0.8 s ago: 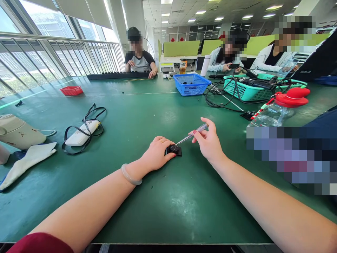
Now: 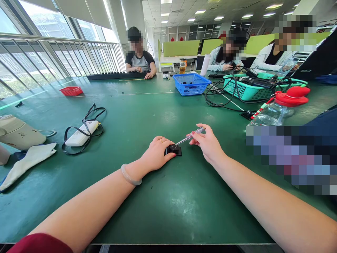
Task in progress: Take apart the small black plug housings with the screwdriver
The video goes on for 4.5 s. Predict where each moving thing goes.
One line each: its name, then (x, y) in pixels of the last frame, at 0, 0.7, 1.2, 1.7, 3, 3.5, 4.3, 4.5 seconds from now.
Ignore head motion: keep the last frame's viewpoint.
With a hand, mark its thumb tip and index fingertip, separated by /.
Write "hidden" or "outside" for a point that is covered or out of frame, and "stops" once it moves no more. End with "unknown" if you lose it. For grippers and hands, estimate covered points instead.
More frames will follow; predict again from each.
clear-handled screwdriver: (191, 136) (193, 134) (191, 138) (195, 142) (190, 134) (182, 148) (185, 140) (192, 138)
black plug insert with metal pins: (174, 148) (174, 148) (174, 149) (178, 162) stops
left hand: (175, 154)/(175, 148) (174, 154)/(175, 148) (174, 155)/(175, 147) (173, 154)/(176, 147) (174, 154)/(176, 143) (175, 155)/(176, 147) (176, 154)/(178, 144) (175, 148)/(179, 139)
right hand: (189, 130)/(196, 126) (194, 127)/(200, 122) (195, 134)/(199, 128) (194, 131)/(196, 122) (187, 134)/(192, 122) (182, 151)/(177, 145) (185, 140)/(183, 129) (193, 139)/(198, 127)

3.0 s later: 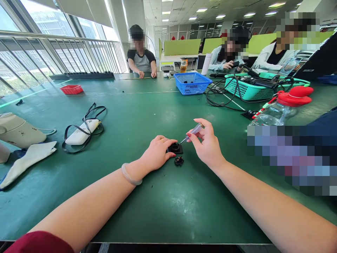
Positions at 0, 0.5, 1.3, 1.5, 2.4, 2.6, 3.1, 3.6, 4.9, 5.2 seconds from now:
clear-handled screwdriver: (191, 133) (183, 147) (186, 139) (193, 137) (204, 128) (201, 129) (199, 129) (198, 131) (195, 132) (195, 132)
black plug housing: (175, 148) (172, 147) (175, 148) (176, 145) (177, 151) (172, 159) (74, 157) (71, 160) (76, 158) (78, 156)
black plug insert with metal pins: (179, 162) (179, 162) (179, 162) (179, 162) (180, 160) (175, 167) hidden hidden hidden (72, 154)
left hand: (174, 154)/(177, 142) (176, 154)/(177, 146) (176, 153)/(178, 143) (175, 147)/(179, 138) (186, 165)/(186, 156) (176, 171)/(179, 166) (82, 163)/(91, 155) unknown
right hand: (188, 134)/(193, 121) (182, 150)/(178, 144) (186, 139)/(184, 128) (194, 138)/(199, 126) (208, 122)/(216, 116) (204, 123)/(212, 116) (201, 123)/(207, 117) (199, 124)/(206, 117) (197, 126)/(203, 117) (197, 126)/(203, 118)

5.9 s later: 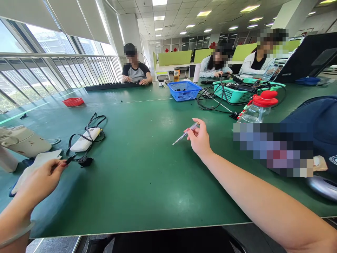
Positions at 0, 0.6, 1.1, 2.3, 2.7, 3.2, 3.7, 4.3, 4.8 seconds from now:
clear-handled screwdriver: (186, 134) (186, 133) (186, 134) (181, 140) (181, 139) (184, 137) (183, 135) (186, 133) (187, 134)
black plug housing: (85, 162) (83, 160) (81, 161) (173, 152) stops
black plug insert with metal pins: (70, 160) (80, 158) (80, 160) (173, 149) (171, 148) stops
left hand: (67, 164)/(66, 166) (77, 158)/(84, 153) (77, 162)/(82, 155) (172, 156)/(174, 149) (172, 157)/(173, 147) (172, 157)/(173, 149) stops
right hand: (187, 128)/(191, 121) (187, 129)/(191, 121) (186, 129)/(191, 121) (180, 137)/(176, 126) (179, 139)/(177, 125) (184, 137)/(186, 124) (185, 134)/(187, 120) (184, 130)/(191, 117) (184, 128)/(192, 120)

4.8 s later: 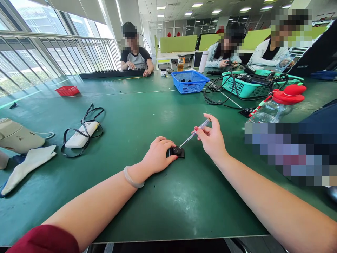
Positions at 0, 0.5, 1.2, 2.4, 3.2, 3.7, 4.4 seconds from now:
clear-handled screwdriver: (195, 133) (194, 135) (193, 137) (195, 136) (182, 149) (180, 151) (185, 143)
black plug insert with metal pins: (177, 150) (177, 150) (177, 150) (186, 175) stops
right hand: (193, 126)/(202, 116) (194, 127)/(199, 121) (195, 130)/(199, 123) (194, 135)/(198, 123) (183, 152)/(175, 146) (183, 152)/(177, 147) (186, 144)/(182, 133)

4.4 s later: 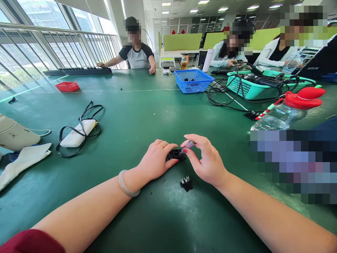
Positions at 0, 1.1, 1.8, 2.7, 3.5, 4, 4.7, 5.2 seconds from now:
clear-handled screwdriver: (186, 148) (212, 130) (206, 134) (200, 135) (198, 137) (197, 137) stops
black plug housing: (176, 155) (183, 162) (112, 172) (69, 162) stops
black plug insert with metal pins: (186, 183) (186, 183) hidden hidden (60, 176) (53, 172) (60, 165) (65, 160)
left hand: (177, 160)/(178, 148) (198, 197)/(194, 165) (116, 176)/(117, 167) (74, 175)/(83, 165) (67, 160)/(75, 150) (69, 165)/(64, 152) (68, 164)/(76, 153) (75, 158)/(77, 147)
right hand: (187, 148)/(184, 137) (215, 128)/(226, 115) (208, 131)/(216, 117) (202, 132)/(208, 119) (200, 133)/(205, 120) (199, 134)/(204, 120) (198, 135)/(202, 122) (198, 135)/(202, 122)

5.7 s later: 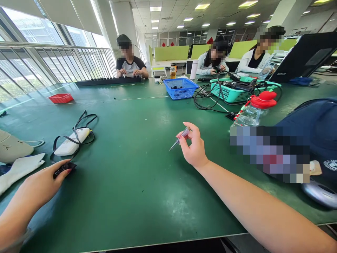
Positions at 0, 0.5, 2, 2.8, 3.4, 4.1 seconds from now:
black plug housing: (67, 168) (64, 170) (169, 160) stops
black plug insert with metal pins: (62, 169) (61, 170) hidden (166, 158) stops
left hand: (70, 166)/(68, 162) (68, 169)/(67, 163) (168, 163)/(174, 148) (168, 165)/(169, 156) stops
right hand: (181, 136)/(182, 125) (181, 137)/(181, 125) (177, 140)/(175, 129) (180, 142)/(180, 128) (180, 137)/(181, 123) (182, 134)/(187, 122)

